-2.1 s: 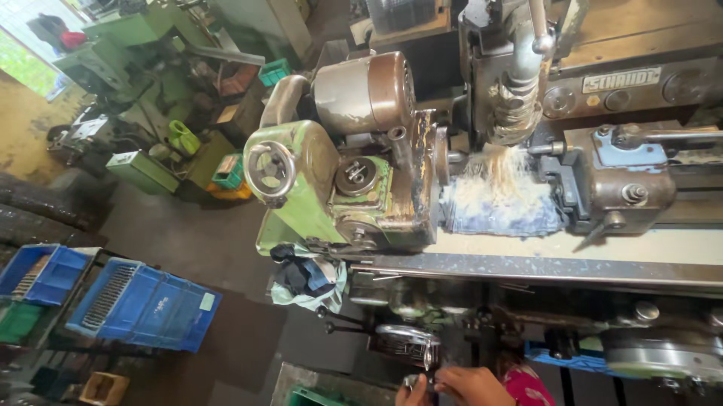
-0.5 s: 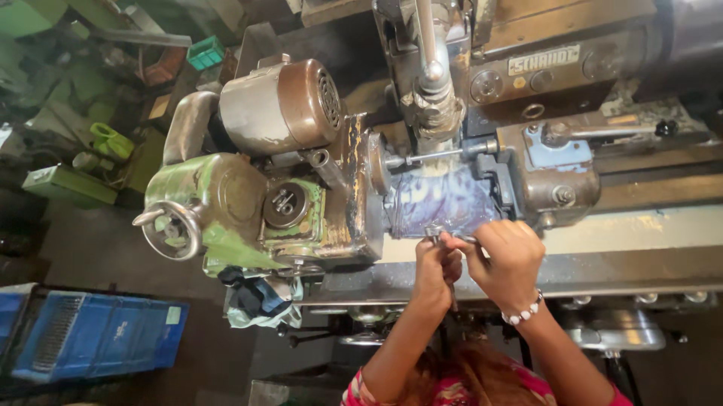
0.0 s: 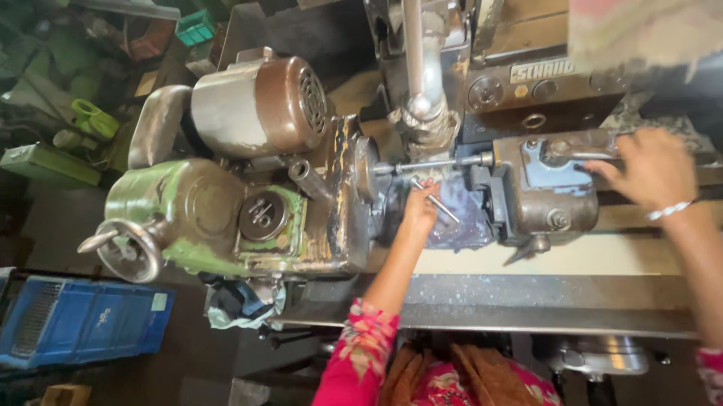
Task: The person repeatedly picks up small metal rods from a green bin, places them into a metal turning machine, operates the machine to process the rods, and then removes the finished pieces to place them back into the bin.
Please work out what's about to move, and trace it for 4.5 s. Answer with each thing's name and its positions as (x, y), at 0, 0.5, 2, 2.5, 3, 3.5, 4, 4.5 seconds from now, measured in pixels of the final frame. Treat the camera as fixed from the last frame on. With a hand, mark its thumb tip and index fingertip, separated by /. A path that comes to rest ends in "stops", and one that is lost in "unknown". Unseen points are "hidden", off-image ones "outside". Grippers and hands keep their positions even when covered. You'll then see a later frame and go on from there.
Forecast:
steel tailstock lever with black knob: (604, 155) (615, 172) (609, 154) (603, 150) (594, 140) (589, 147) (595, 140) (595, 140)
small steel rod: (427, 166) (442, 176) (433, 187) (430, 178) (429, 174) (426, 171) (425, 181) (424, 197)
small steel rod: (441, 206) (445, 185) (433, 168) (432, 162) (432, 159) (427, 156) stops
small metal drive dog clamp: (398, 169) hidden (401, 188) (399, 188) (400, 184) stops
small metal drive dog clamp: (416, 183) hidden (406, 171) (403, 166) (403, 163) stops
left hand: (438, 175)/(425, 171) (425, 152)/(426, 155) (406, 161)/(407, 162) (402, 157)/(408, 155) (402, 155)/(408, 150) (399, 152)/(408, 150) (401, 158)/(400, 166) (412, 166)/(405, 166)
right hand: (589, 166)/(626, 160) (641, 194)/(659, 189) (639, 157)/(646, 150) (637, 154)/(651, 151) (631, 149)/(640, 119) (615, 151)/(630, 151) (690, 222)/(695, 224) (594, 294)/(604, 300)

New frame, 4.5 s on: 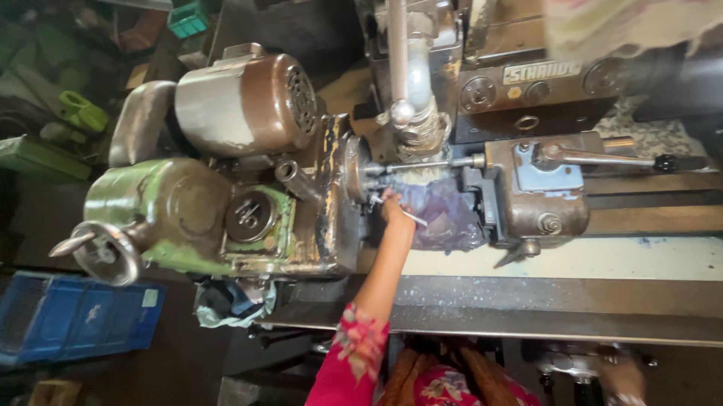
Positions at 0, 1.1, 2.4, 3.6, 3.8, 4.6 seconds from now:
small steel rod: (409, 215) hidden outside outside hidden hidden
small metal drive dog clamp: (376, 198) (313, 380) outside hidden hidden hidden
small metal tightening key: hidden (335, 374) outside hidden hidden hidden
left hand: (397, 180)/(390, 179) (329, 365)/(319, 379) (304, 383)/(327, 398) outside outside outside
right hand: (595, 334)/(606, 341) (340, 357)/(336, 369) outside/(308, 404) (475, 356)/(480, 356) (457, 343)/(457, 343) (428, 350)/(435, 347)

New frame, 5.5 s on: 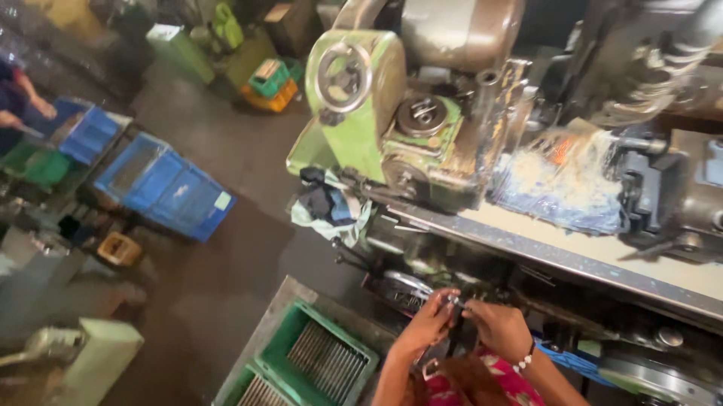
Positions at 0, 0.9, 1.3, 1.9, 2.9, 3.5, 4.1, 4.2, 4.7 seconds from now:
small steel rod: hidden hidden hidden hidden (580, 135) (580, 135) (580, 157) (588, 156) (584, 160)
small steel rod: (436, 336) hidden hidden hidden (588, 245) (610, 152) (598, 161) (600, 159) (596, 140)
small metal drive dog clamp: (453, 301) (428, 303) (419, 304) hidden (583, 196) (570, 140) (561, 141) (557, 151) (562, 135)
small metal tightening key: (465, 308) hidden hidden hidden (624, 205) hidden hidden hidden hidden
left hand: (450, 307)/(456, 293) (452, 359)/(467, 357) (438, 288)/(429, 287) (474, 289)/(462, 296) (596, 205)/(589, 219) (592, 129)/(588, 129) (581, 129)/(582, 125) (576, 132)/(577, 125) (572, 130)/(565, 131)
right hand: (466, 317)/(469, 308) (458, 346)/(460, 348) (459, 310)/(464, 312) (455, 323)/(460, 320) (625, 201)/(630, 219) outside outside outside outside

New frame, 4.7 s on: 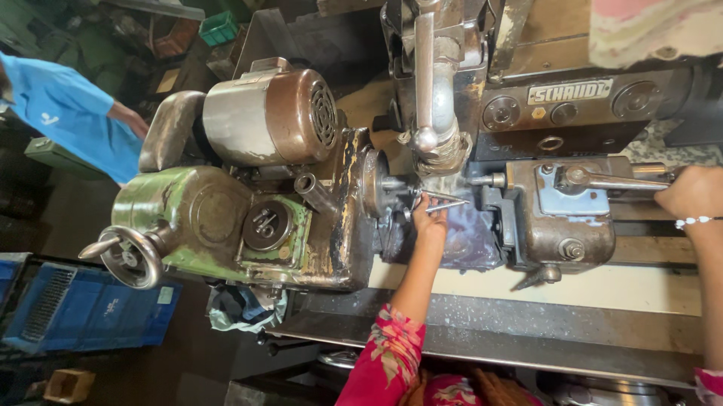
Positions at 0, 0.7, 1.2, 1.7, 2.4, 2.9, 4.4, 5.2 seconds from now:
steel tailstock lever with black knob: (628, 184) (627, 185) (621, 198) (619, 198) (630, 184) hidden hidden hidden
small steel rod: (445, 206) (435, 197) (433, 193) (432, 193) (380, 226) hidden outside outside
small metal drive dog clamp: hidden (401, 210) (401, 208) (401, 208) (339, 310) (291, 390) outside outside
left hand: (422, 183)/(419, 183) (407, 177)/(414, 176) (404, 175)/(413, 177) (403, 174)/(414, 175) (389, 234)/(376, 230) (304, 378)/(298, 388) outside outside
right hand: (654, 185)/(672, 179) (667, 189)/(688, 191) (652, 221)/(678, 227) (655, 220)/(674, 220) (634, 365)/(652, 371) (515, 343)/(522, 348) (357, 404)/outside outside

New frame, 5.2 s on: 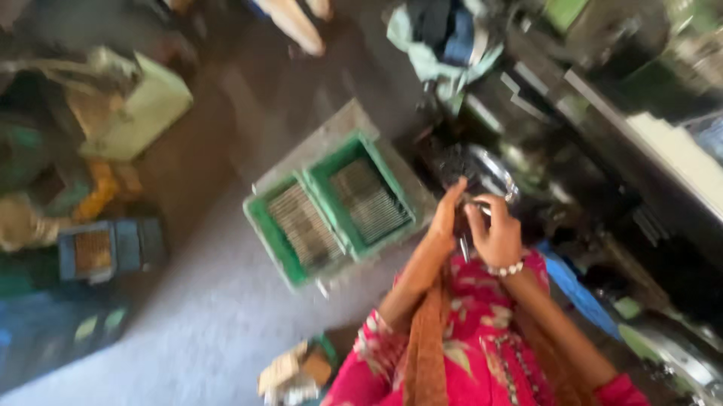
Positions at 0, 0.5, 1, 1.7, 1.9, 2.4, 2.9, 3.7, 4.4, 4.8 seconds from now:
small steel rod: (463, 244) (384, 198) (368, 188) hidden hidden hidden hidden hidden hidden hidden
small steel rod: hidden hidden hidden hidden (330, 248) (330, 243) (496, 239) (518, 239) hidden hidden
small metal drive dog clamp: (465, 203) hidden hidden hidden hidden hidden (546, 190) (525, 218) (576, 211) (609, 207)
small metal tightening key: (481, 206) hidden hidden hidden hidden hidden (576, 208) (550, 238) (605, 237) (642, 236)
left hand: (462, 185)/(476, 200) (384, 195)/(383, 184) (373, 188)/(370, 172) (338, 252)/(347, 244) (349, 239)/(347, 241) (336, 231)/(339, 234) (535, 205)/(539, 198) (519, 218)/(530, 214) (537, 325)/(567, 308) (647, 222)/(624, 213)
right hand: (472, 206)/(482, 201) (603, 275)/(610, 280) (613, 367)/(636, 380) (596, 302)/(605, 304) (593, 287)/(607, 294) (577, 284)/(586, 286) (580, 205)/(583, 208) (560, 248)/(559, 242) (527, 295)/(528, 315) (642, 250)/(660, 242)

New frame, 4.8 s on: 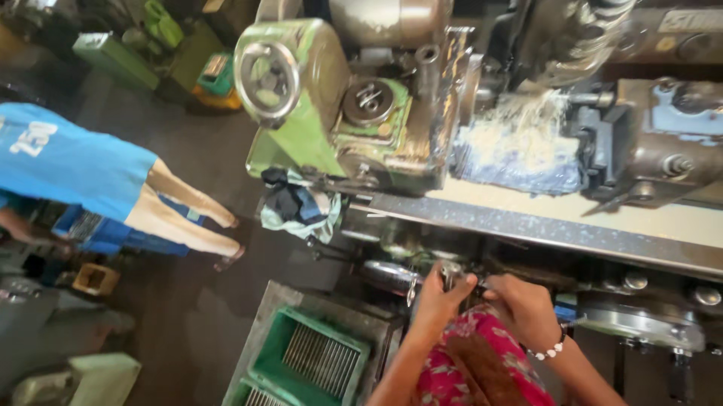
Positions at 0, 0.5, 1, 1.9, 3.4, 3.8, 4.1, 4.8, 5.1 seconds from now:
small steel rod: hidden (527, 97) (527, 97) (527, 97) (525, 120) (524, 120) (523, 119) (514, 119) (511, 123)
small steel rod: hidden hidden (525, 202) (550, 114) (532, 97) stops
small metal drive dog clamp: hidden (495, 100) (495, 100) (495, 100) (484, 121) (483, 122) (482, 122) (481, 119) (479, 111)
small metal drive dog clamp: (450, 276) (476, 236) (523, 153) (516, 101) (502, 93) stops
small metal tightening key: (480, 283) (504, 239) (570, 157) hidden hidden hidden hidden hidden hidden
left hand: (474, 272)/(462, 273) (501, 238)/(496, 252) (547, 156)/(536, 178) (540, 82)/(536, 82) (506, 84)/(505, 83) (502, 84)/(509, 85) (499, 88)/(510, 86) (494, 88)/(506, 85) (506, 85)/(501, 85)
right hand: (488, 292)/(491, 280) (508, 249)/(513, 238) (567, 156)/(586, 166) outside outside outside outside outside outside

